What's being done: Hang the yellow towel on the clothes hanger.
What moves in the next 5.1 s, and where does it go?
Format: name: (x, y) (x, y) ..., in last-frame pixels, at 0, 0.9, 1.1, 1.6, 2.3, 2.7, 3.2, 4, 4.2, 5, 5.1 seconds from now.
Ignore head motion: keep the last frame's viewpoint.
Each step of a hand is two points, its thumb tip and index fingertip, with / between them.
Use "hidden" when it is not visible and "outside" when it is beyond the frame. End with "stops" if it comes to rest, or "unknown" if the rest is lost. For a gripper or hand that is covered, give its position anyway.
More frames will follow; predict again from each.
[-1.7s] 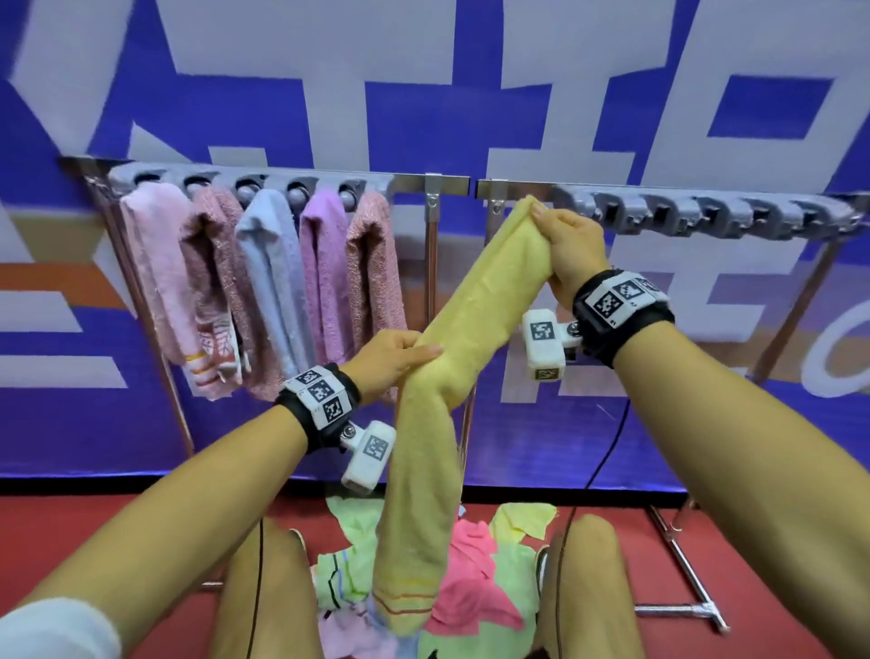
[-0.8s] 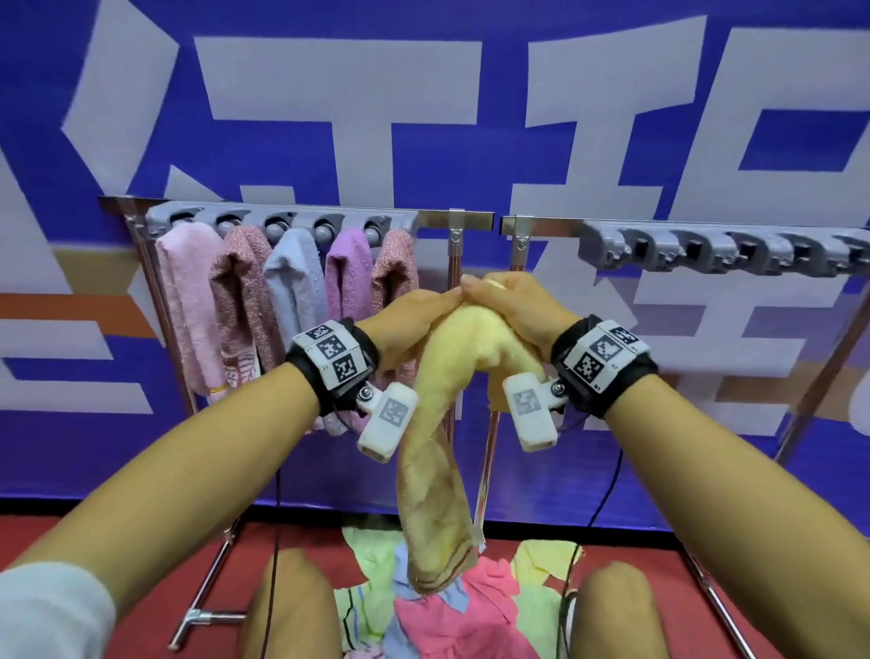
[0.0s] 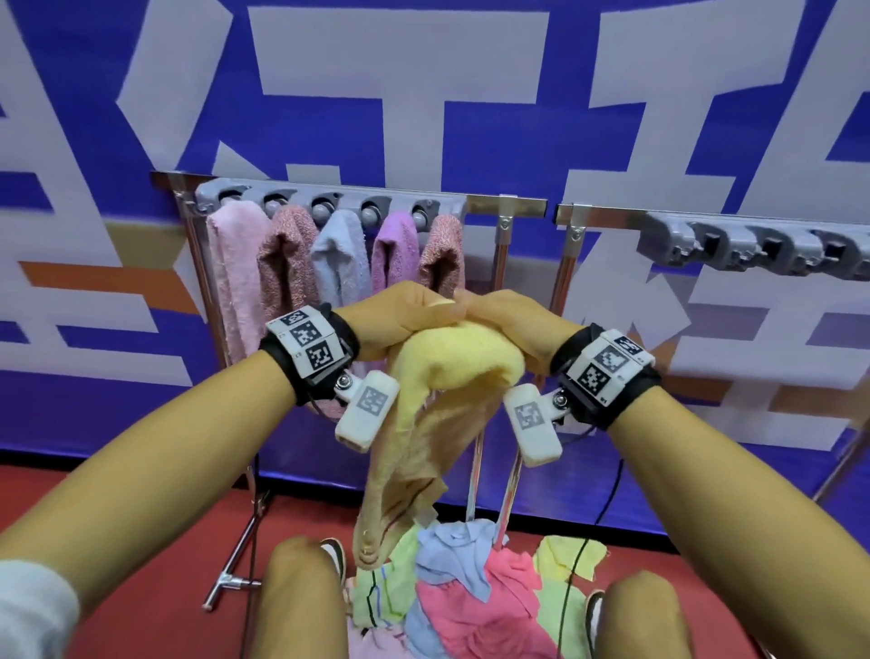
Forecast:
yellow towel with orange stripes: (438, 394) (304, 358) (288, 340) (241, 329) (156, 259) (211, 243) (219, 262) (212, 265) (212, 271) (196, 287) (196, 287)
left hand: (475, 306)/(456, 336) (295, 263)/(291, 276) (250, 256)/(249, 254) (201, 307)/(200, 264) (94, 198)/(106, 194) (158, 207)/(156, 190) (178, 231)/(187, 199) (180, 251)/(199, 230) (178, 240)/(164, 197) (350, 265)/(351, 226) (381, 286)/(386, 245)
right hand: (451, 296)/(444, 330) (286, 277)/(273, 291) (257, 259)/(238, 269) (218, 233)/(187, 245) (131, 205)/(146, 189) (191, 182)/(201, 186) (202, 195)/(200, 192) (200, 209)/(194, 199) (211, 220)/(209, 196) (367, 274)/(369, 228) (393, 292)/(396, 241)

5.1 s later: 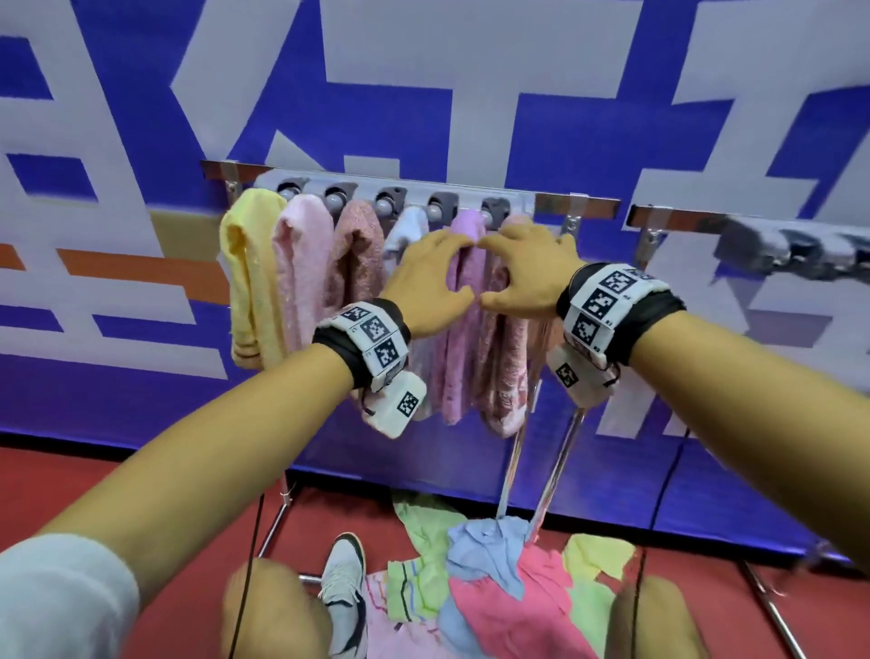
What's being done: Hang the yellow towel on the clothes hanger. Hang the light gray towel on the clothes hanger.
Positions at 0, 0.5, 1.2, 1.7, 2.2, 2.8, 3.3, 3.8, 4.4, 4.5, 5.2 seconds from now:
light blue-gray towel: (487, 549) (487, 549) (487, 549) (487, 549) (487, 549) (487, 549) (492, 543) (513, 529) (514, 560) (511, 549) (527, 561)
left hand: (471, 292)/(470, 248) (570, 358)/(568, 298) (598, 421)/(583, 369) (565, 480)/(552, 446) (531, 511)/(522, 493) (503, 528)/(496, 514) (509, 550)/(500, 533) (538, 547)/(535, 516) (534, 512)/(528, 518) (534, 509)/(520, 521) (551, 499)/(538, 503)
right hand: (480, 298)/(479, 244) (584, 364)/(582, 293) (604, 417)/(604, 360) (580, 491)/(580, 450) (539, 538)/(534, 521) (513, 580)/(513, 571) (503, 586)/(503, 588) (531, 526)/(526, 514) (538, 511)/(550, 517) stops

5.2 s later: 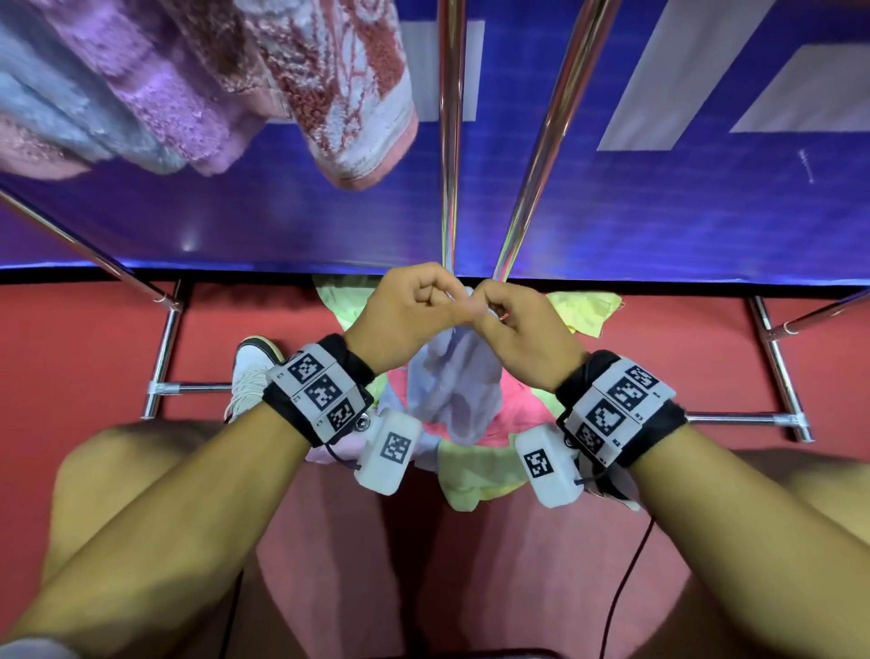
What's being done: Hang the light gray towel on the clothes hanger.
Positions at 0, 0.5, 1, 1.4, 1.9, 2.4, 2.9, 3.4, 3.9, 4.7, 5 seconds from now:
light blue-gray towel: (455, 378) (452, 332) (428, 315) (454, 316) (473, 317) (449, 316) (465, 322) (467, 329) (463, 308) (451, 295) (443, 299)
left hand: (483, 302)/(462, 308) (410, 244)/(422, 245) (335, 241)/(340, 246) (446, 267)/(433, 304) (476, 282)/(496, 284) (444, 265)/(453, 257) (469, 266)/(482, 263) (481, 275)/(494, 274) (452, 261)/(464, 259) (398, 244)/(411, 246) (386, 240)/(401, 244)
right hand: (466, 310)/(476, 325) (461, 347)/(497, 346) (525, 323)/(537, 340) (501, 287)/(499, 249) (474, 304)/(480, 286) (476, 286)/(487, 287) (470, 273)/(483, 282) (471, 278)/(485, 286) (471, 301)/(506, 315) (507, 296)/(523, 303) (506, 307)/(519, 309)

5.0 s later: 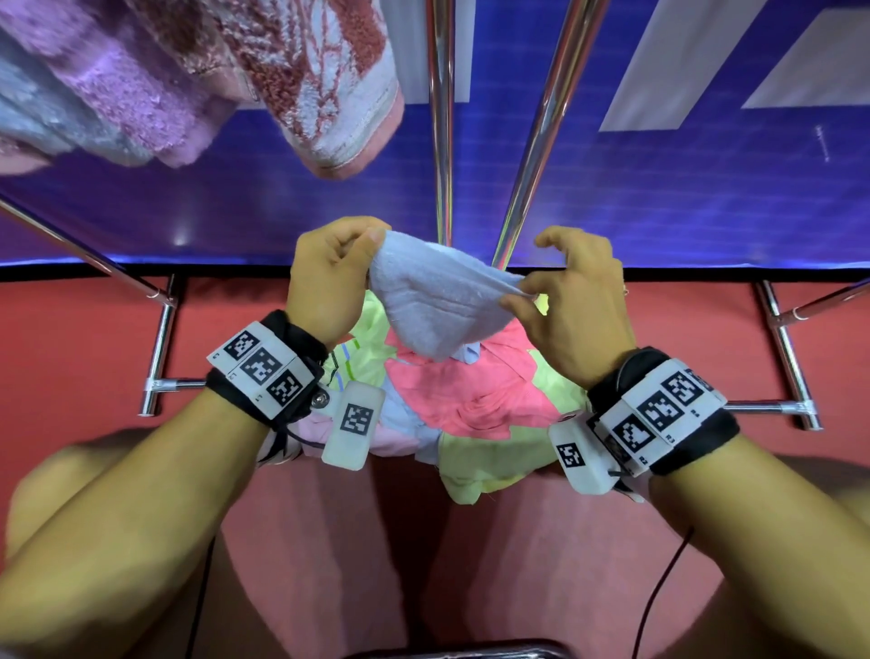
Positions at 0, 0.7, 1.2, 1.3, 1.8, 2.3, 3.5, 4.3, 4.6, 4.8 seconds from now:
light blue-gray towel: (438, 294) (440, 284) (442, 293) (435, 297) (378, 397) hidden hidden hidden hidden hidden
left hand: (376, 233)/(392, 236) (356, 221)/(372, 222) (338, 229)/(358, 234) (319, 221)/(344, 225) unknown
right hand: (504, 301)/(518, 303) (510, 274)/(527, 248) (518, 245)/(540, 259) (514, 243)/(540, 260) unknown

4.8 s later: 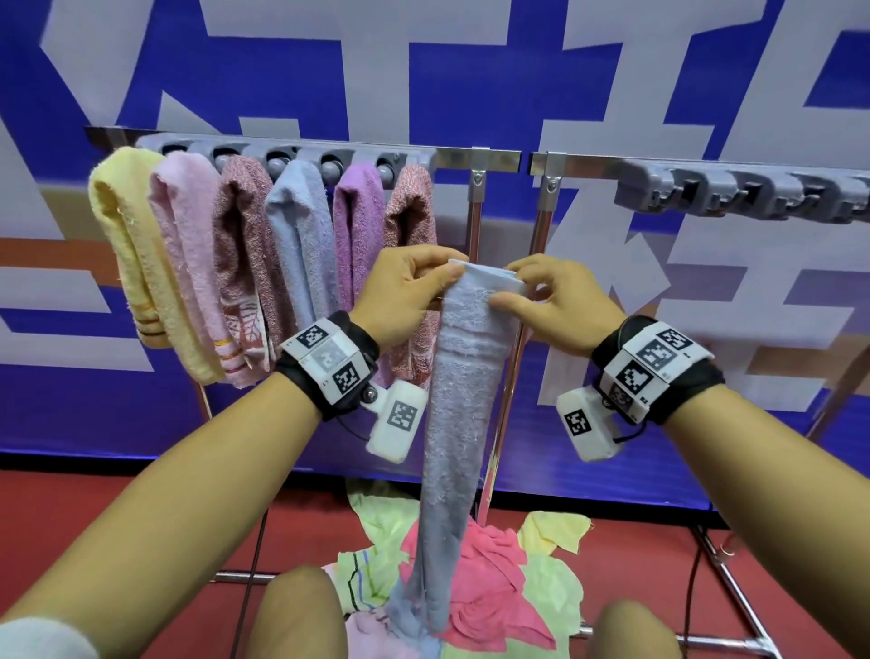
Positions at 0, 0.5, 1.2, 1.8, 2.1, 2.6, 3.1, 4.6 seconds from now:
light blue-gray towel: (459, 428) (468, 413) (462, 380) (506, 351) (556, 296) (664, 296) (665, 241) (664, 300)
left hand: (454, 268)/(465, 262) (463, 251)/(468, 242) (481, 326)/(489, 330) (530, 294)/(531, 311) (547, 250)/(554, 268) (676, 184)/(671, 187) (668, 183)/(679, 194) (690, 258)/(662, 191)
right hand: (490, 296)/(503, 308) (474, 270)/(477, 274) (591, 297)/(603, 301) (524, 274)/(535, 305) (633, 236)/(666, 238) (703, 180)/(663, 210) (737, 178)/(732, 159) (695, 241)/(676, 187)

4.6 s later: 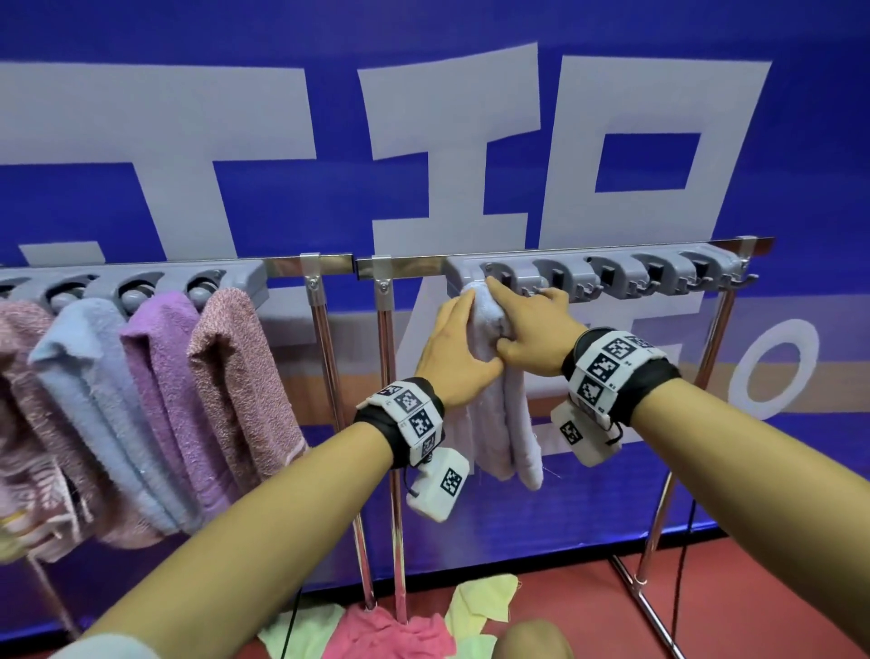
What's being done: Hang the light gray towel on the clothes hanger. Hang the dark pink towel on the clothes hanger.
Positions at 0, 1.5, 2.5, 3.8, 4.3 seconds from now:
light blue-gray towel: (496, 394) (440, 501) stops
dark pink towel: (389, 636) (389, 636) outside outside outside
left hand: (506, 357)/(476, 291) (317, 582)/(331, 547) (354, 627)/(357, 614) outside (302, 628)/(306, 613)
right hand: (507, 341)/(484, 289) (331, 580)/(328, 548) outside (363, 627)/(360, 610) outside

